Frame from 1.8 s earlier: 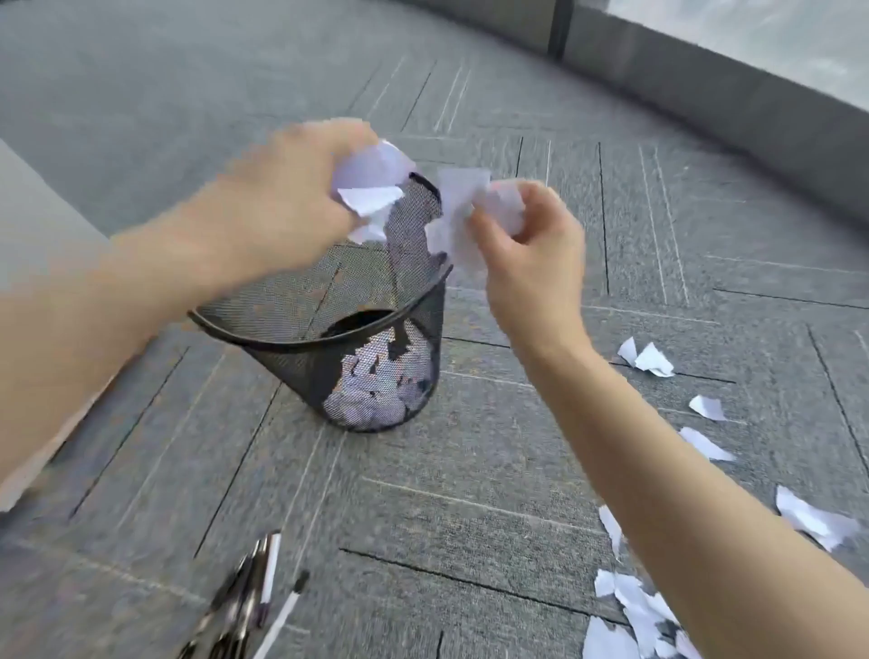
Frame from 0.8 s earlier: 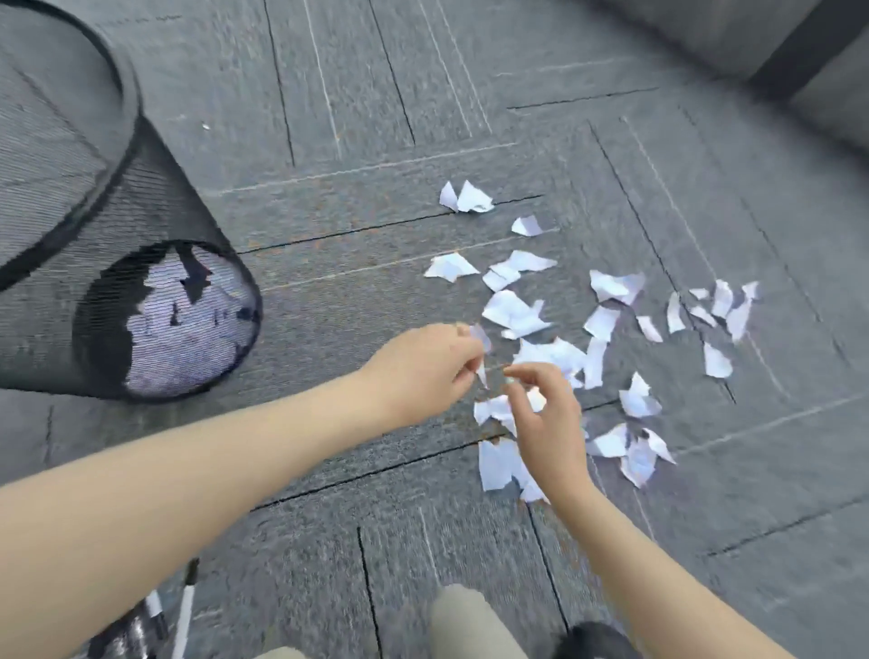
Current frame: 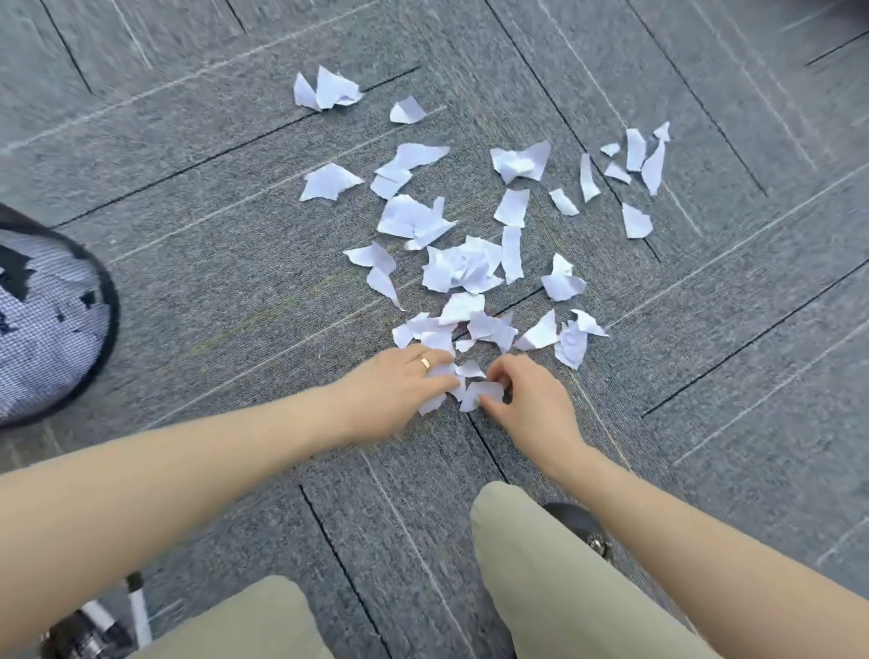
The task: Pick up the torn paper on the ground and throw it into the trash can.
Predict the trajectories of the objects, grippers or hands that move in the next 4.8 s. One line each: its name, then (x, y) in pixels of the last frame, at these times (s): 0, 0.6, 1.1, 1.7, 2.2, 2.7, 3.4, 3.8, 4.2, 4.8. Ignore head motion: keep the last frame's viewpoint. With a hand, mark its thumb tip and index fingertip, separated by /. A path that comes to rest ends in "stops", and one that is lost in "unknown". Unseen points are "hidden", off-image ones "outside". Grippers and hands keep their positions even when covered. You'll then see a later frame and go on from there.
bunch of white paper scraps: (437, 380) (441, 380) (446, 378) (454, 384) (466, 384) (459, 385) (434, 340) (430, 341) (440, 342) (438, 333)
bunch of white paper scraps: (482, 394) (501, 373) (491, 332) (497, 348) (564, 338) (569, 345) (568, 343) (571, 350) (564, 348) (550, 349)
left hand: (410, 391)/(462, 371) (418, 370)/(444, 350) (427, 365)/(434, 366) (435, 373)/(452, 366) (449, 377)/(463, 369) (446, 380)/(454, 365) (413, 340)/(413, 344) (419, 345)/(411, 331) (450, 331)/(440, 335) (425, 338)/(428, 310)
right hand: (479, 391)/(487, 378) (516, 369)/(516, 370) (501, 324)/(501, 316) (493, 342)/(499, 343) (565, 334)/(574, 328) (573, 346)/(599, 318) (575, 343)/(588, 306) (583, 346)/(591, 358) (570, 343)/(572, 354) (546, 349)/(558, 334)

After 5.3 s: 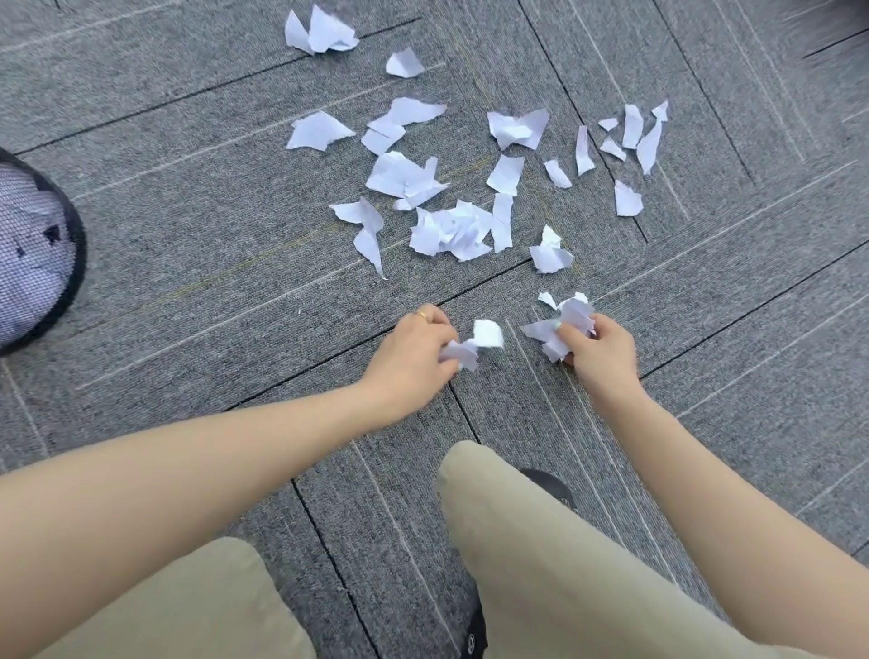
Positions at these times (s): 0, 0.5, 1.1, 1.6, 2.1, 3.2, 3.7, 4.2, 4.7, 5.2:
bunch of white paper scraps: (468, 347) (478, 340) (479, 330) (494, 333) (479, 300) hidden hidden hidden hidden hidden
bunch of white paper scraps: (561, 329) (548, 300) (560, 311) (566, 313) (563, 289) hidden hidden hidden hidden hidden
left hand: (458, 355)/(454, 361) (441, 344)/(446, 352) (453, 326)/(464, 319) (464, 341)/(485, 310) (466, 305)/(465, 308) unknown
right hand: (561, 326)/(557, 329) (548, 297)/(541, 304) (558, 308)/(562, 292) (567, 310)/(565, 322) (558, 282)/(557, 278) outside (460, 180)/(467, 174) (511, 203)/(507, 199) (435, 225)/(486, 201) (437, 236)/(463, 207)

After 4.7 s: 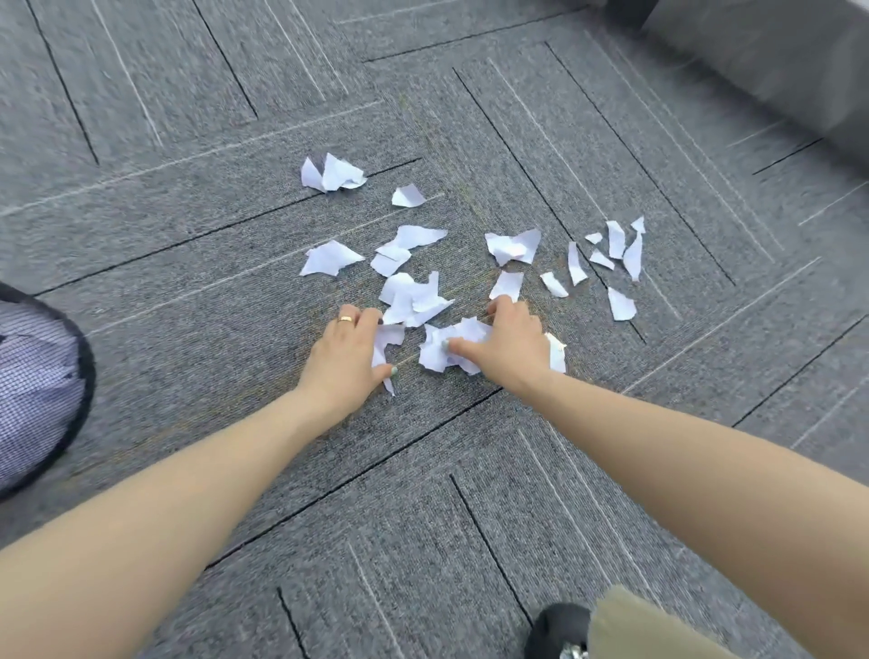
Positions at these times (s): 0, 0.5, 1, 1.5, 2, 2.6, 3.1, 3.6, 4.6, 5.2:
bunch of white paper scraps: (387, 349) (388, 347) (450, 358) (454, 364) (485, 348) (487, 351) (480, 347) (458, 381) (484, 373) (495, 402)
bunch of white paper scraps: (452, 345) (451, 346) (479, 346) (552, 325) (545, 355) (543, 363) (563, 331) (507, 348) (503, 342) (494, 312)
left hand: (393, 363)/(378, 319) (388, 344)/(366, 358) (456, 352)/(438, 365) (463, 349)/(440, 361) (488, 353)/(466, 337) (478, 357)/(464, 340) (466, 348)/(465, 356) (445, 378)/(439, 379) (483, 379)/(480, 379) (478, 390)/(483, 387)
right hand: (443, 340)/(490, 313) (446, 350)/(468, 320) (482, 341)/(481, 348) (553, 325)/(571, 336) (551, 364)/(557, 355) (548, 359)/(551, 351) (561, 331)/(563, 323) (501, 349)/(510, 342) (505, 357)/(525, 361) (481, 305)/(490, 309)

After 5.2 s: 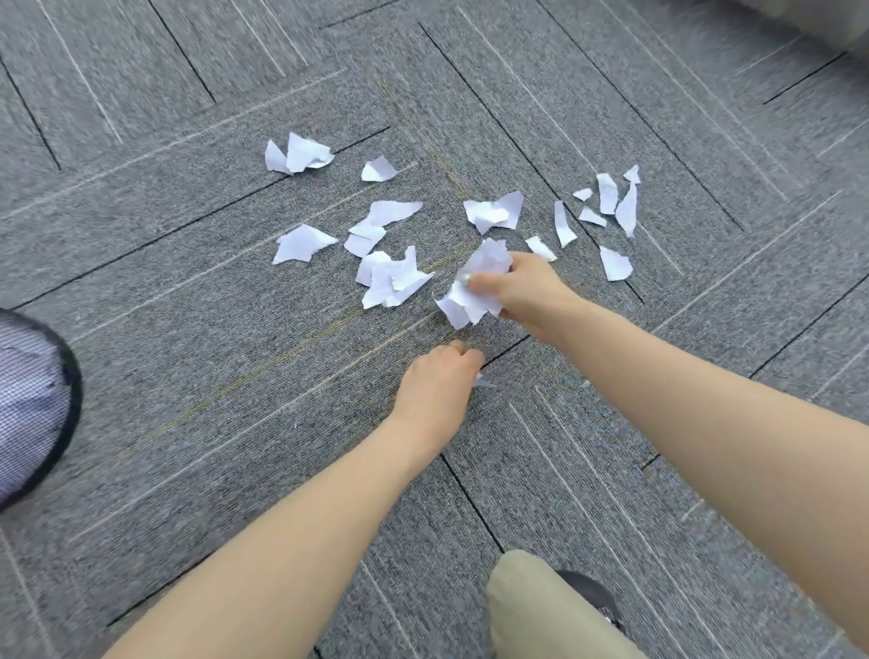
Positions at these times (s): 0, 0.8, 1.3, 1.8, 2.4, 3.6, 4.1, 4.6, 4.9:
bunch of white paper scraps: (478, 378) (475, 377) (419, 349) outside hidden hidden hidden hidden hidden
bunch of white paper scraps: (475, 284) (464, 308) (467, 311) (64, 104) outside hidden hidden hidden hidden
bunch of white paper scraps: (391, 277) (391, 277) (391, 277) (391, 277) hidden (408, 270) (393, 257) (401, 226) (401, 227)
left hand: (462, 366)/(468, 363) (447, 373)/(467, 355) (403, 359)/(414, 341) unknown
right hand: (458, 278)/(471, 282) (468, 315)/(463, 308) (467, 309)/(467, 330) (8, 135)/(30, 125) outside (422, 301)/(406, 282) (497, 251)/(503, 250) (488, 215)/(487, 214) (502, 219)/(509, 185)

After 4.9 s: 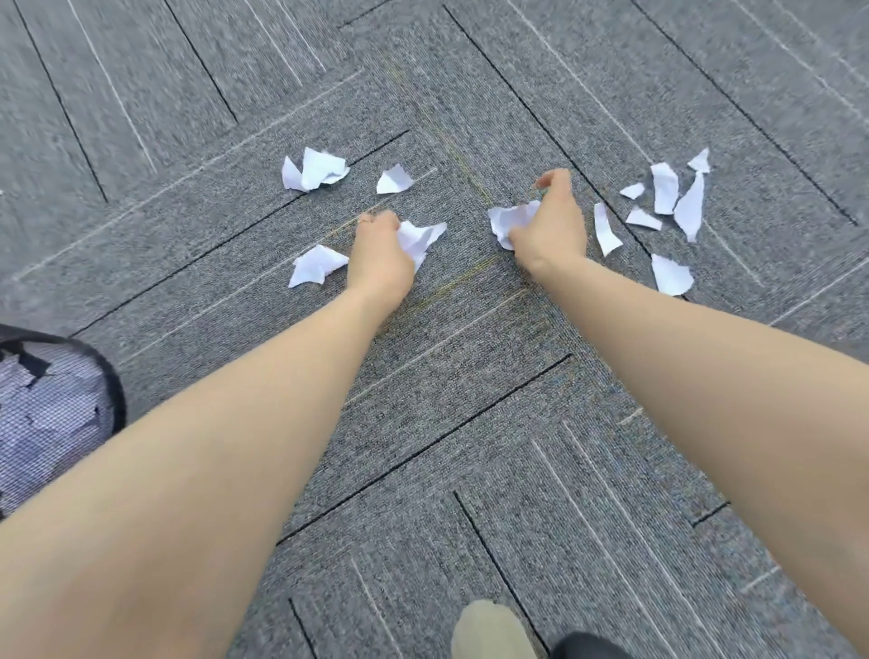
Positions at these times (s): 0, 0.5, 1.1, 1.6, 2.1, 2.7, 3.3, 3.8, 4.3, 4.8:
black mesh trash can: (54, 408) (54, 408) (54, 408) (54, 408) outside outside stops
bunch of white paper scraps: (418, 242) (348, 284) hidden outside hidden hidden hidden hidden hidden hidden
bunch of white paper scraps: (513, 223) (507, 227) outside hidden hidden hidden hidden hidden hidden hidden
bunch of white paper scraps: (316, 265) (316, 265) (316, 265) (316, 265) (316, 265) (316, 265) (312, 268) (324, 227) (394, 197) (491, 242)
left hand: (391, 252)/(408, 241) (346, 288)/(349, 276) unknown
right hand: (530, 228)/(539, 188) (505, 247)/(513, 215) outside outside outside (252, 218)/(267, 220) (312, 265)/(322, 250) (321, 223)/(332, 242) (394, 202)/(400, 212) (481, 248)/(493, 262)

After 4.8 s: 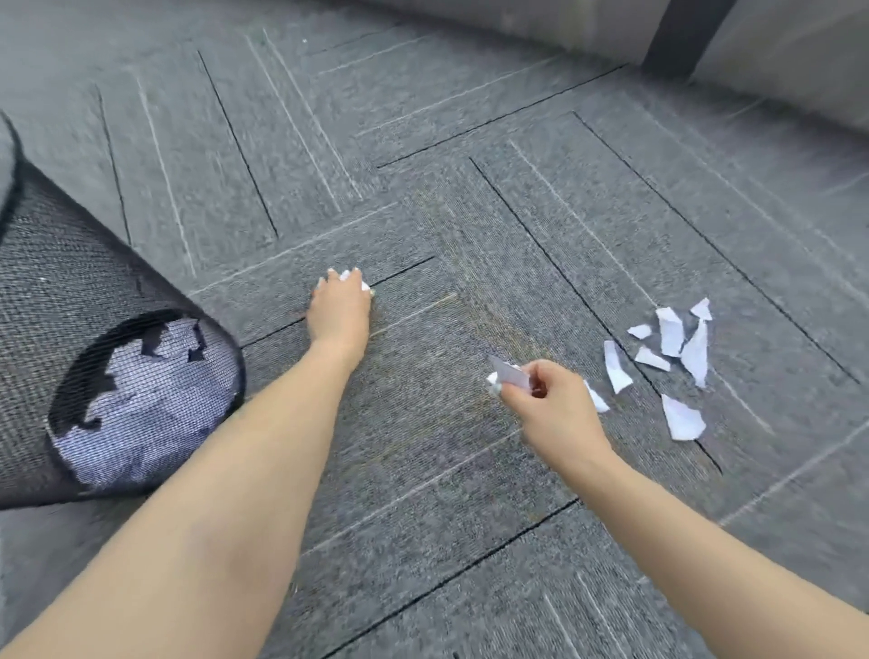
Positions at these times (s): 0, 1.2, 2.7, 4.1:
bunch of white paper scraps: (348, 280) outside hidden hidden
bunch of white paper scraps: (508, 376) outside hidden hidden
bunch of white paper scraps: (597, 398) hidden (592, 402) (680, 373)
bunch of white paper scraps: (683, 420) hidden (696, 403) (704, 303)
left hand: (361, 286)/(353, 279) outside (575, 388)/(575, 376) (682, 358)/(671, 359)
right hand: (498, 381)/(509, 397) outside (685, 396)/(692, 415) (696, 304)/(703, 308)

